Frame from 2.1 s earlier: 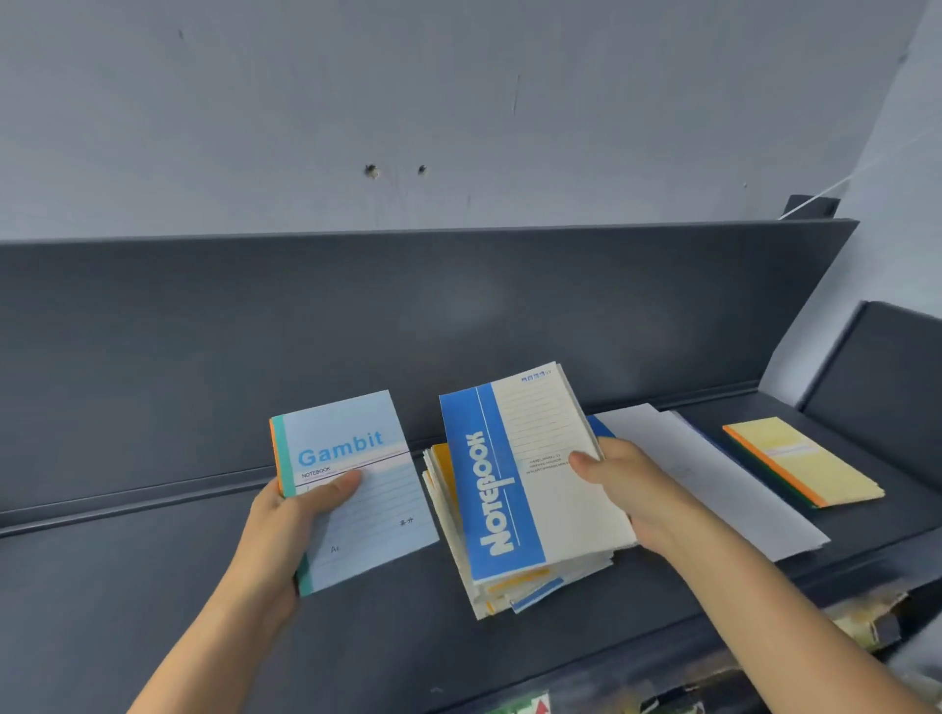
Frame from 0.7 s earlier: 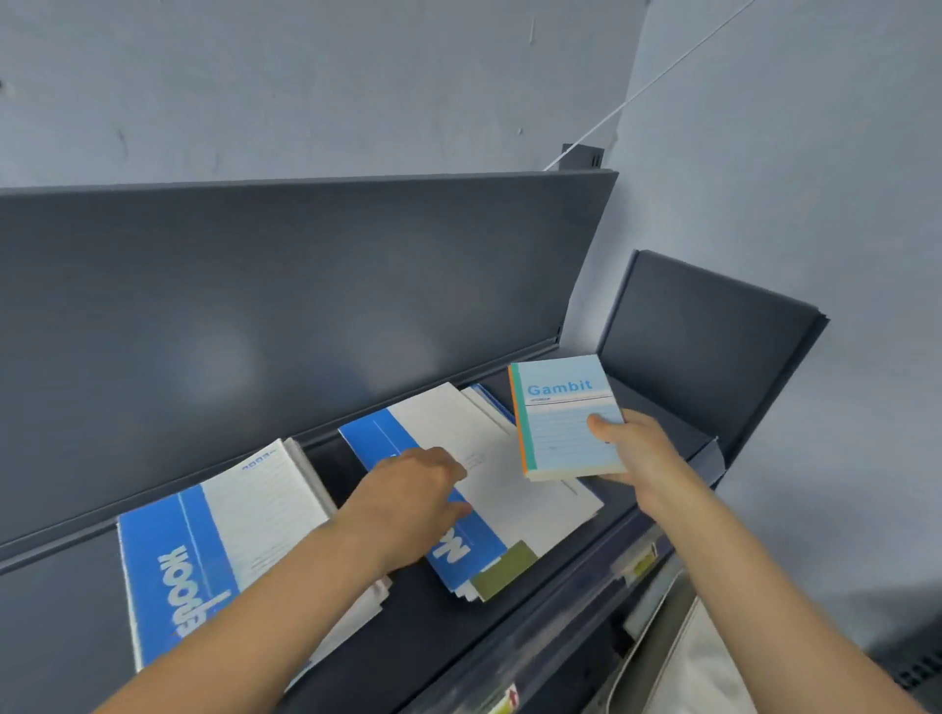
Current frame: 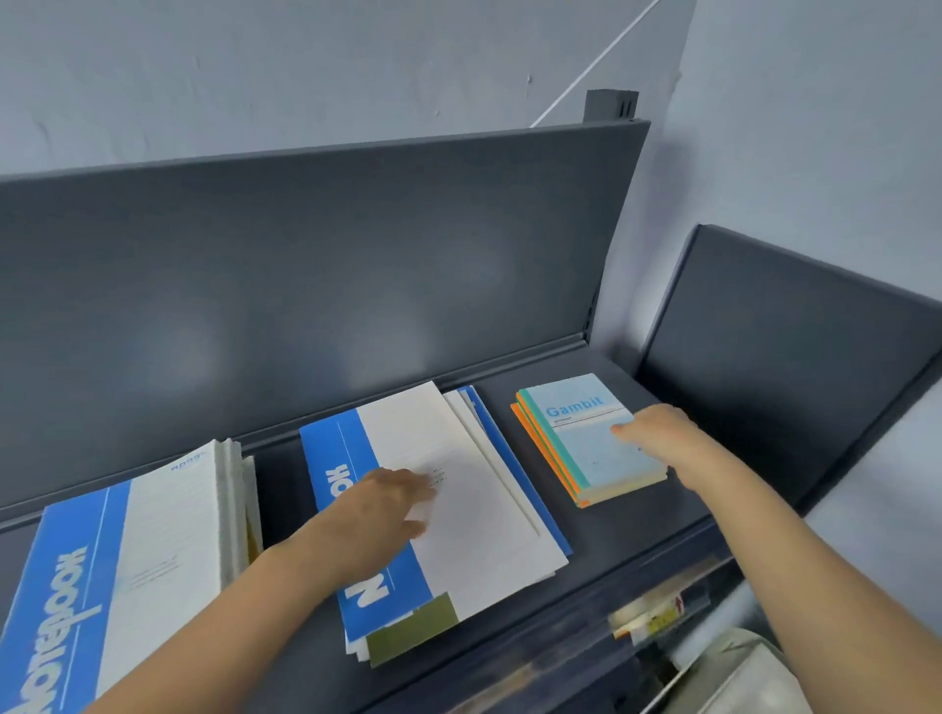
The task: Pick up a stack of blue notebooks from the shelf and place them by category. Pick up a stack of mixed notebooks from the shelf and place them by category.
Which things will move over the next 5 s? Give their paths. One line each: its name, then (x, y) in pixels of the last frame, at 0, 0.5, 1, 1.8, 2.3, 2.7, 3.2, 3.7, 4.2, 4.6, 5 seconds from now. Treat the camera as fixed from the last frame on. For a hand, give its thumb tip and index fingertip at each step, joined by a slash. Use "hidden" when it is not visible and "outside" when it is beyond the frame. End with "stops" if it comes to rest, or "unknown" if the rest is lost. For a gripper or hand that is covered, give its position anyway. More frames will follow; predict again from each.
small light-blue Gambit notebooks: (592, 433) (569, 442) hidden hidden hidden hidden hidden hidden hidden hidden hidden
left hand: (424, 513)/(441, 470) (237, 534)/(277, 504) unknown
right hand: (617, 427)/(627, 433) (378, 456)/(375, 412) outside unknown

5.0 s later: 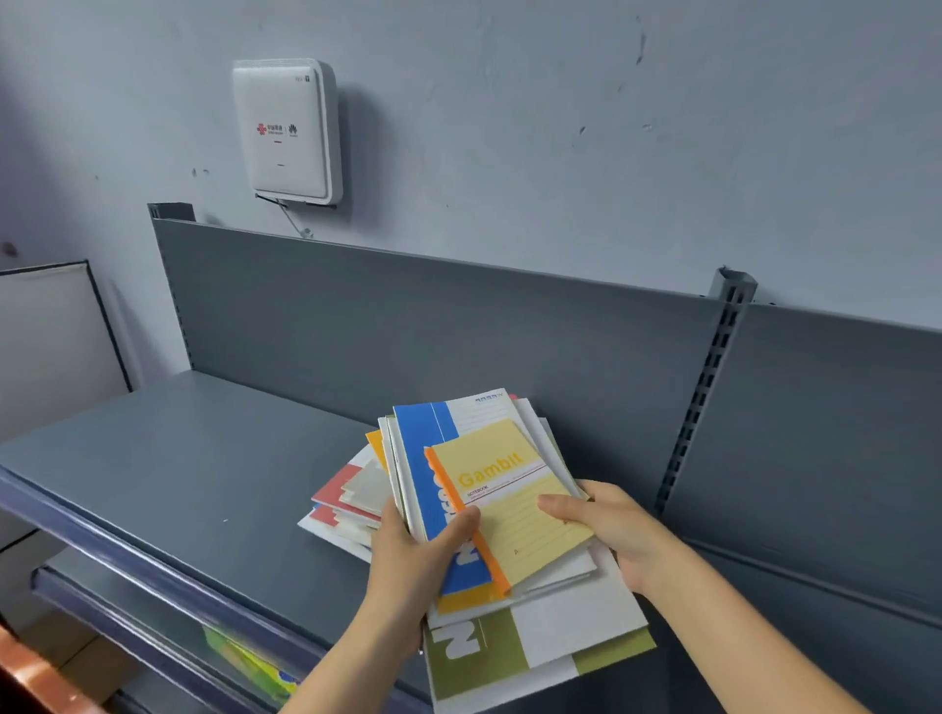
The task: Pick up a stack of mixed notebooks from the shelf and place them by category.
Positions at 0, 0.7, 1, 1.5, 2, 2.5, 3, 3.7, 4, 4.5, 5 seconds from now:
small yellow Gambit notebooks: (508, 504) (577, 561) (641, 578) outside outside outside outside outside outside outside outside
blue-and-white notebook bundle: (456, 493) (523, 528) (596, 535) outside outside outside outside outside outside outside outside
large olive-and-white notebooks: (527, 621) (566, 709) outside outside outside outside outside outside outside outside outside
large red-and-white notebooks: hidden (612, 466) (503, 445) outside outside outside outside outside outside outside outside
left hand: (475, 502)/(442, 490) (538, 565)/(483, 489) (615, 594)/(539, 504) outside/(876, 562) outside outside outside outside outside outside outside
right hand: (535, 507)/(535, 497) (582, 583)/(596, 534) (657, 602)/(667, 543) outside outside outside outside outside outside outside outside

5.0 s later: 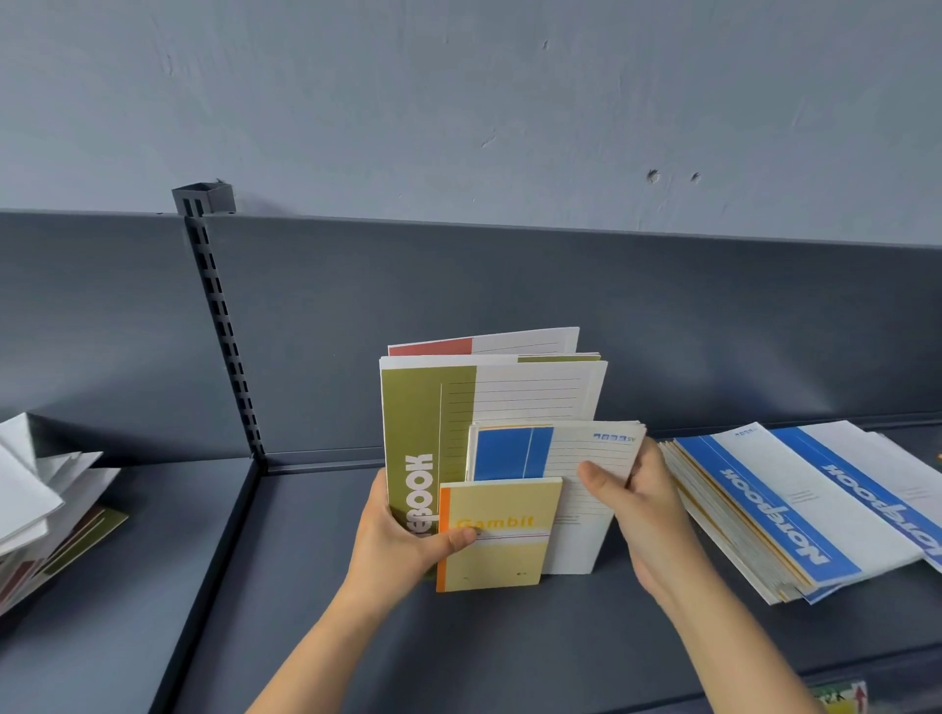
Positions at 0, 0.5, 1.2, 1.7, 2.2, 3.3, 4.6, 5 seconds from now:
small yellow Gambit notebooks: (497, 533) (495, 531) (493, 535) (499, 539) (493, 525) (450, 517) stops
blue-and-white notebook bundle: (556, 486) (550, 478) (523, 467) (526, 475) (516, 458) (476, 458) (669, 453) (673, 448)
large olive-and-white notebooks: (486, 408) (485, 401) (529, 405) (589, 440) (684, 441) (574, 373) (533, 341) (534, 340)
large red-and-white notebooks: (486, 345) (485, 341) (488, 351) (504, 362) (500, 371) (465, 376) (485, 385) (481, 383)
orange-and-white notebook bundle: hidden hidden (415, 434) (457, 424) (492, 404) (458, 405) (471, 432) (466, 431)
left hand: (475, 538)/(427, 473) (476, 538)/(429, 475) (481, 538)/(437, 473) (513, 539)/(461, 473) (491, 524)/(461, 484) (450, 513)/(417, 457) (459, 517)/(436, 470) (457, 518)/(436, 472)
right hand: (574, 465)/(591, 438) (569, 493)/(575, 465) (609, 370)/(594, 368) (620, 461)/(625, 430) (706, 440)/(711, 406) (568, 404)/(515, 409) (735, 439)/(739, 432) (743, 430)/(749, 423)

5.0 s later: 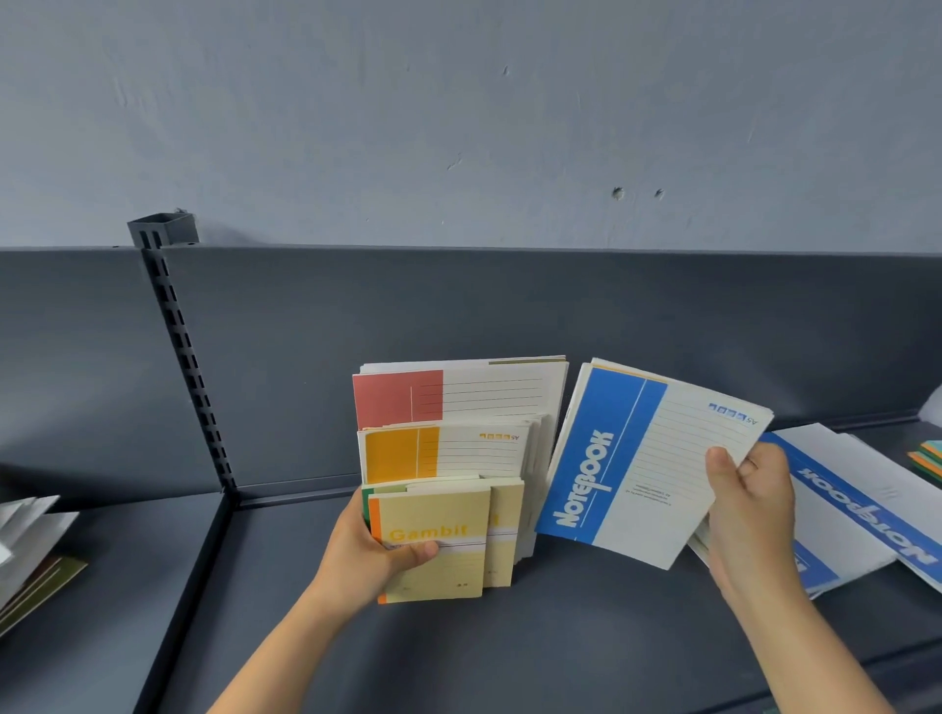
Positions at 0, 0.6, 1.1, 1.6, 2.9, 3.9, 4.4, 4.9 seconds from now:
small yellow Gambit notebooks: (430, 543) (405, 538) (447, 528) (632, 465) (526, 548) (535, 549) (530, 548) (529, 538)
blue-and-white notebook bundle: (649, 464) (611, 493) (627, 472) (824, 451) (786, 505) stops
large olive-and-white notebooks: (508, 359) (481, 358) hidden hidden (575, 351) (590, 357) (574, 352) (578, 352)
large red-and-white notebooks: (456, 405) (428, 409) (452, 388) (617, 315) (529, 408) (549, 415) (534, 417) (538, 439)
orange-and-white notebook bundle: (443, 455) (419, 456) (452, 427) (654, 356) (537, 455) (603, 475) (614, 490) (762, 415)
left hand: (436, 546)/(413, 499) (425, 551)/(399, 493) (468, 538)/(427, 482) (673, 470)/(602, 421) (544, 551)/(497, 493) (560, 554)/(511, 502) (552, 554)/(508, 507) (561, 552)/(510, 502)
right hand: (715, 443)/(721, 436) (659, 474)/(669, 470) (656, 520)/(660, 500) (890, 472)/(871, 454) (540, 452)/(546, 412) (618, 480)/(618, 450) (621, 521)/(620, 477) (794, 416)/(785, 399)

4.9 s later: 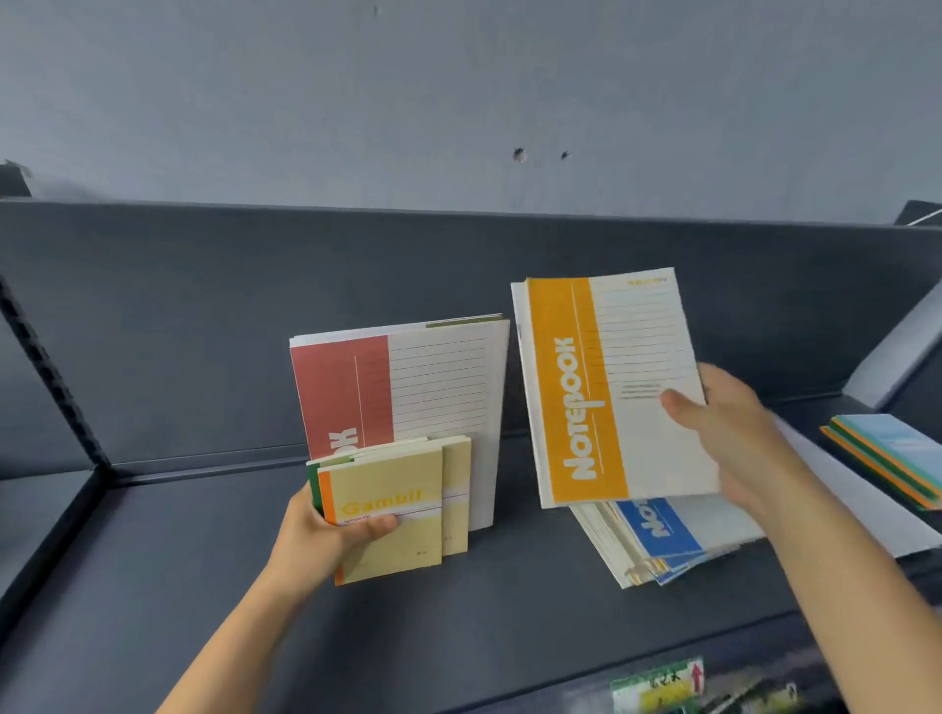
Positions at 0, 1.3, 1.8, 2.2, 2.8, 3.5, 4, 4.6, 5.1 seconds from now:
small yellow Gambit notebooks: (384, 514) (380, 527) (400, 521) (424, 516) (478, 493) (592, 450) (904, 439) outside (934, 445)
large olive-and-white notebooks: (449, 321) (443, 309) (450, 307) (477, 325) (467, 308) hidden hidden hidden hidden
large red-and-white notebooks: (403, 412) (408, 415) (419, 409) (435, 413) (432, 418) (422, 399) (666, 380) (813, 435) (778, 485)
orange-and-white notebook bundle: (615, 386) (648, 475) stops
left hand: (402, 527)/(381, 477) (399, 523)/(392, 478) (403, 494)/(393, 463) (367, 458)/(407, 458) (404, 487)/(397, 463) (417, 438)/(417, 413) (688, 409)/(687, 380) (858, 433)/(834, 406) (808, 478)/(767, 455)
right hand: (658, 387)/(650, 369) (383, 525)/(397, 470) (425, 519)/(431, 483) (440, 515)/(450, 473) (491, 506)/(500, 476) (620, 451)/(612, 431) (935, 443)/(931, 430) outside outside

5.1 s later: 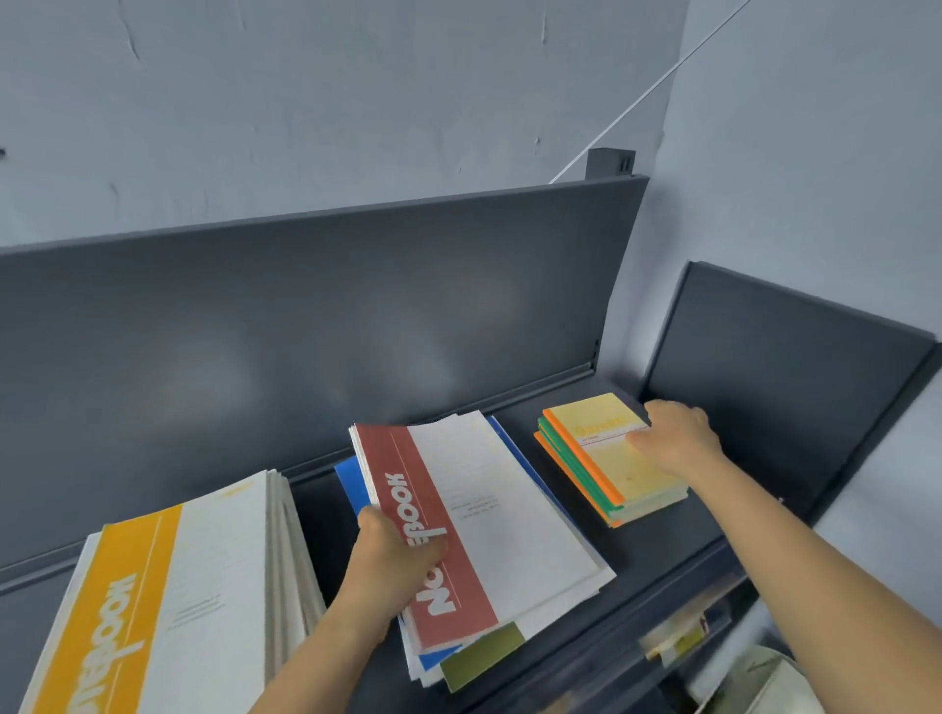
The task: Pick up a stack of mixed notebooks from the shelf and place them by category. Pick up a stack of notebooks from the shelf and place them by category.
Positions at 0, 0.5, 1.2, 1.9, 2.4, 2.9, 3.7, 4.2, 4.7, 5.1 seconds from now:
large red-and-white notebooks: (474, 527) (453, 510) (453, 510) hidden hidden hidden hidden hidden hidden hidden
left hand: (451, 538)/(422, 509) (427, 552)/(420, 524) unknown
right hand: (642, 432)/(645, 436) (521, 466)/(511, 430) outside unknown

